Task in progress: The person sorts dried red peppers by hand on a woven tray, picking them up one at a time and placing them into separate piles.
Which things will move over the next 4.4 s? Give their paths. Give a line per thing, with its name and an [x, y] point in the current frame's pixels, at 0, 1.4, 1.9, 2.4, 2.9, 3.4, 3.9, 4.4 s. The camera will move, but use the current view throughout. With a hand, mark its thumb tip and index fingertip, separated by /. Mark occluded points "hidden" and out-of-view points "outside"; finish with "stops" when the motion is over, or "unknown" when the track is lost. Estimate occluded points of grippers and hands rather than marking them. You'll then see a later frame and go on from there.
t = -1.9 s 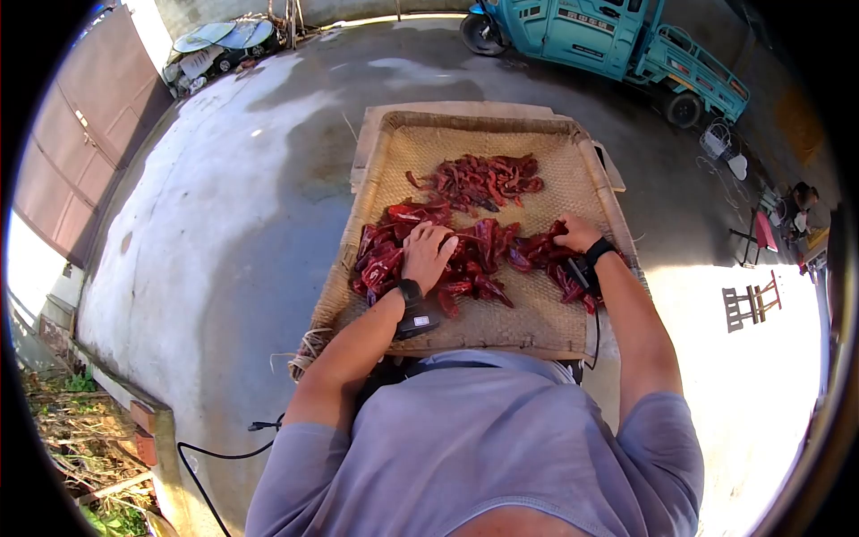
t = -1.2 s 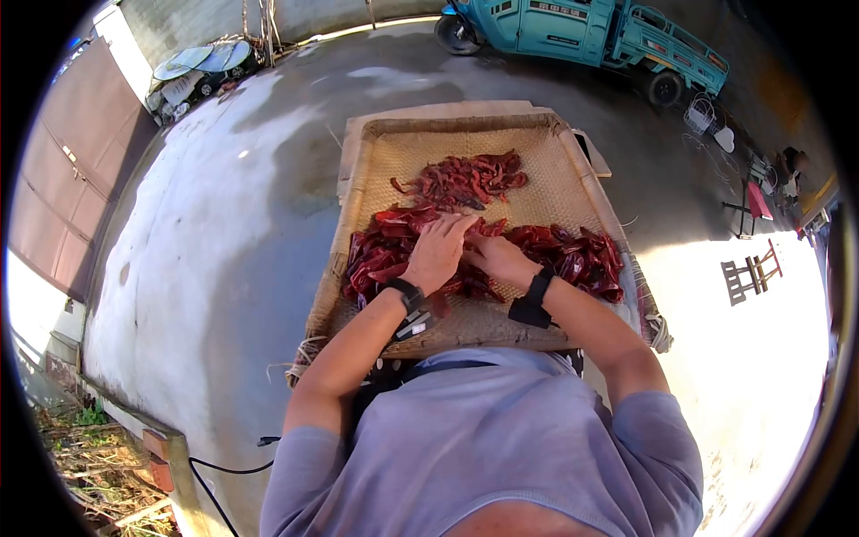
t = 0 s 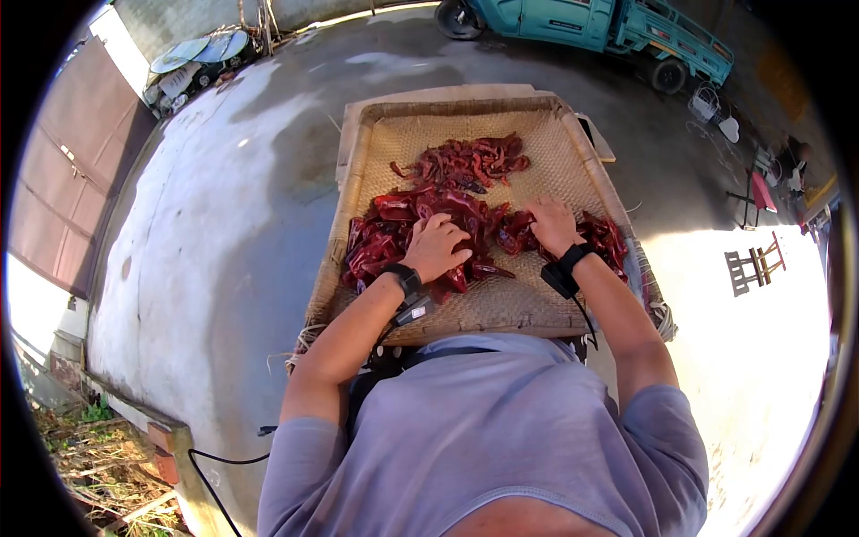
dried red pepper: [525, 217] [521, 194] hidden hidden hidden hidden hidden hidden
dried red pepper: hidden hidden hidden hidden [509, 239] [476, 245] hidden hidden
left hand: [467, 252]/[465, 237] [462, 242]/[455, 241] [462, 243]/[458, 237] [461, 243]/[457, 238] [461, 243]/[457, 237] [459, 236]/[447, 235] [446, 231]/[442, 203] [453, 232]/[452, 219]
right hand: [536, 223]/[530, 206] [526, 206]/[527, 191] [544, 222]/[535, 212] [506, 221]/[505, 214] [513, 254]/[509, 224] [472, 265]/[472, 229] [485, 252]/[477, 216] [503, 204]/[499, 190]

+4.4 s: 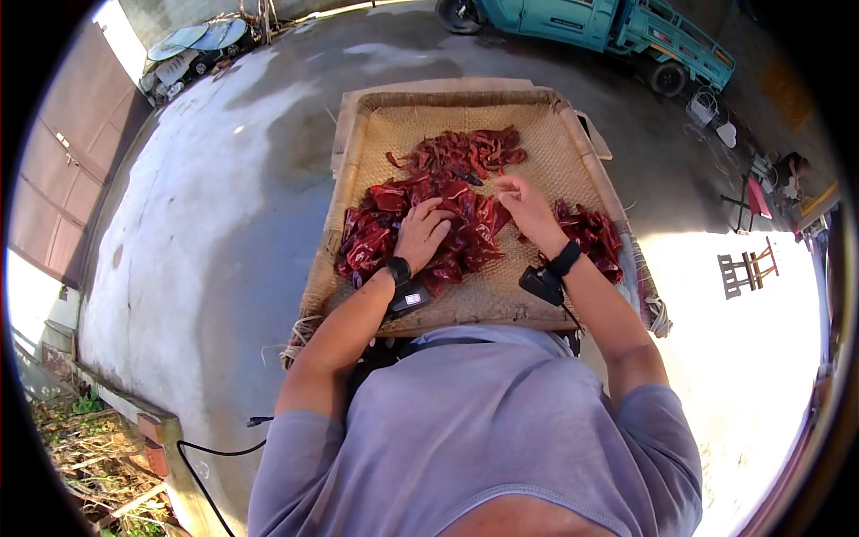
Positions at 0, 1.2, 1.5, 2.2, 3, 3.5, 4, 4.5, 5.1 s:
dried red pepper: hidden hidden [521, 224] [563, 208] stops
dried red pepper: hidden hidden hidden hidden hidden [558, 249] [523, 244] hidden hidden
left hand: [449, 223]/[449, 209] [449, 223]/[446, 206] [451, 226]/[447, 214] [452, 223]/[444, 205] [453, 225]/[447, 202] [452, 227]/[448, 208] [472, 207]/[478, 193] [483, 255]/[491, 234] [493, 263]/[491, 232]
right hand: [501, 195]/[497, 182] [505, 213]/[498, 202] [529, 227]/[523, 219] [576, 216]/[570, 217] [466, 235]/[464, 218] [578, 247]/[561, 243] [536, 255]/[531, 233] [548, 256]/[542, 248] [505, 256]/[496, 247]

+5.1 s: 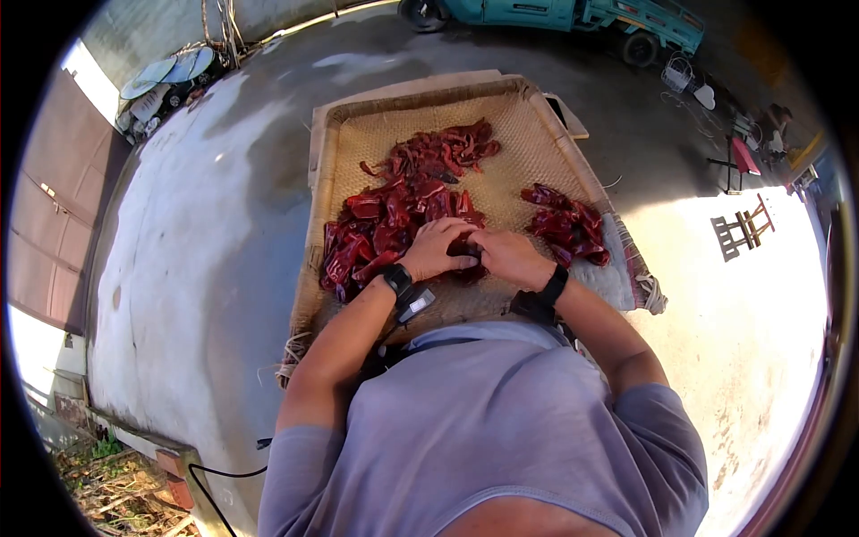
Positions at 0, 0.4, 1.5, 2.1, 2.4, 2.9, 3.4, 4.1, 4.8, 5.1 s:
dried red pepper: hidden hidden [495, 213] [506, 207] [505, 207] [499, 186] [481, 213] hidden hidden hidden
right hand: [486, 251]/[476, 243] [544, 192]/[547, 185] [497, 220]/[497, 206] [512, 215]/[508, 193] [513, 215]/[510, 201] [506, 192]/[512, 180] [486, 219]/[477, 203] [507, 200]/[503, 189] [518, 235]/[520, 216] [518, 236]/[517, 222]

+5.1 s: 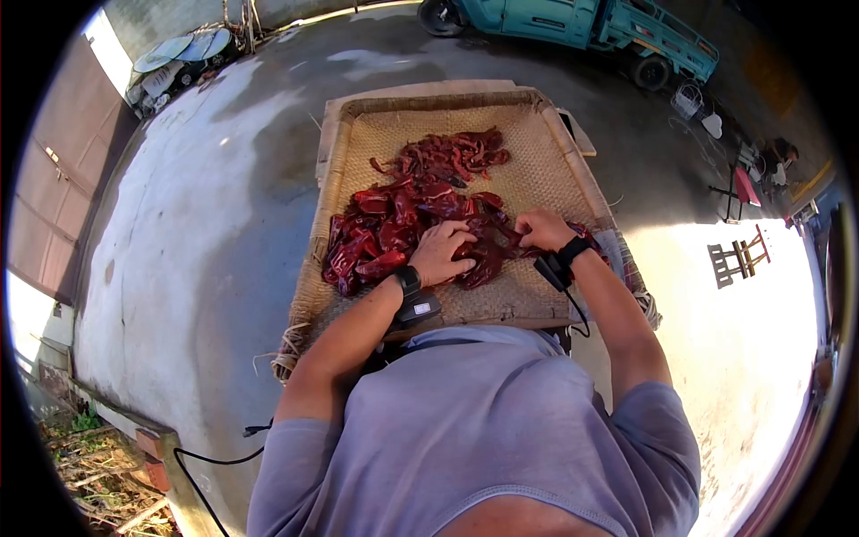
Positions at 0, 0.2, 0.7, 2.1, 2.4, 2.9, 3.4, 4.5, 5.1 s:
dried red pepper: hidden hidden hidden [523, 218] [493, 231] hidden hidden hidden hidden
dried red pepper: hidden hidden hidden hidden [572, 230] [572, 230] [567, 228] [525, 206] [518, 210]
right hand: [521, 245]/[521, 231] [519, 234]/[520, 225] [511, 221]/[510, 217] [529, 231]/[529, 217] [498, 243]/[497, 225] [488, 223]/[488, 209] [576, 235]/[578, 226] [523, 219]/[536, 224] [553, 248]/[560, 230]

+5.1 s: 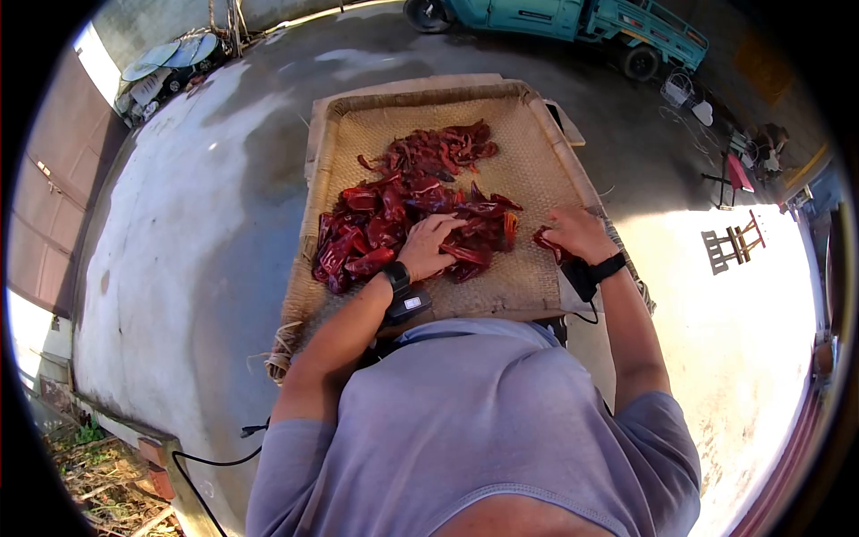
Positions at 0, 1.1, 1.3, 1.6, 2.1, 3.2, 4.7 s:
dried red pepper: [545, 239] [514, 232] [521, 223] [522, 231] [552, 224] [554, 223] hidden
left hand: [453, 260]/[462, 219] [455, 258]/[462, 220] [454, 258]/[461, 223] [455, 258]/[463, 222] [463, 249]/[457, 231] [460, 241]/[455, 236] [463, 256]/[467, 241]
right hand: [543, 238]/[550, 220] [517, 238]/[514, 223] [527, 233]/[530, 218] [527, 237]/[527, 229] [555, 236]/[561, 225] [490, 250]/[480, 230] [530, 199]/[530, 195]

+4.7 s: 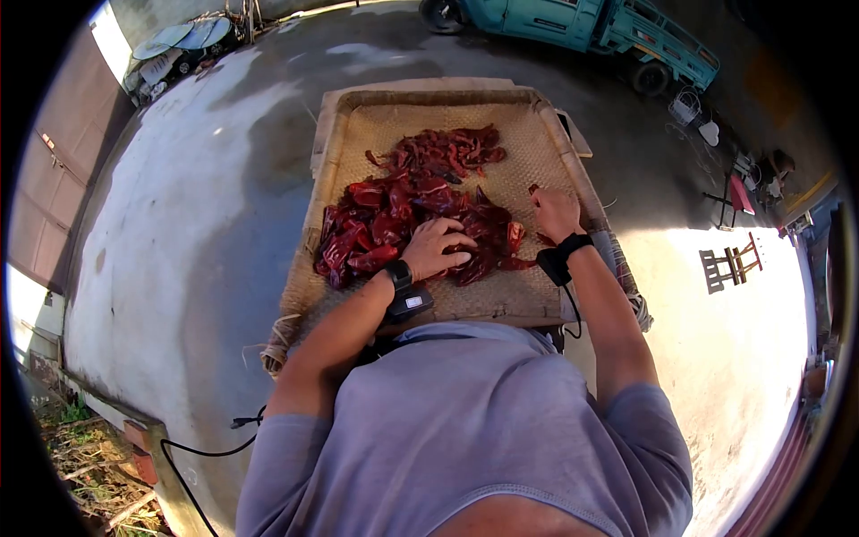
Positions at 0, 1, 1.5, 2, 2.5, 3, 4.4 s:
dried red pepper: [515, 236] [512, 231] [546, 239] hidden hidden hidden hidden
dried red pepper: [517, 263] [517, 263] [517, 263] [542, 243] [541, 257] [541, 257] hidden
right hand: [536, 207]/[536, 203] [512, 236]/[513, 218] [557, 209]/[557, 205] [544, 250]/[544, 238] [509, 220]/[510, 201] [559, 207]/[557, 198] [530, 207]/[529, 209]

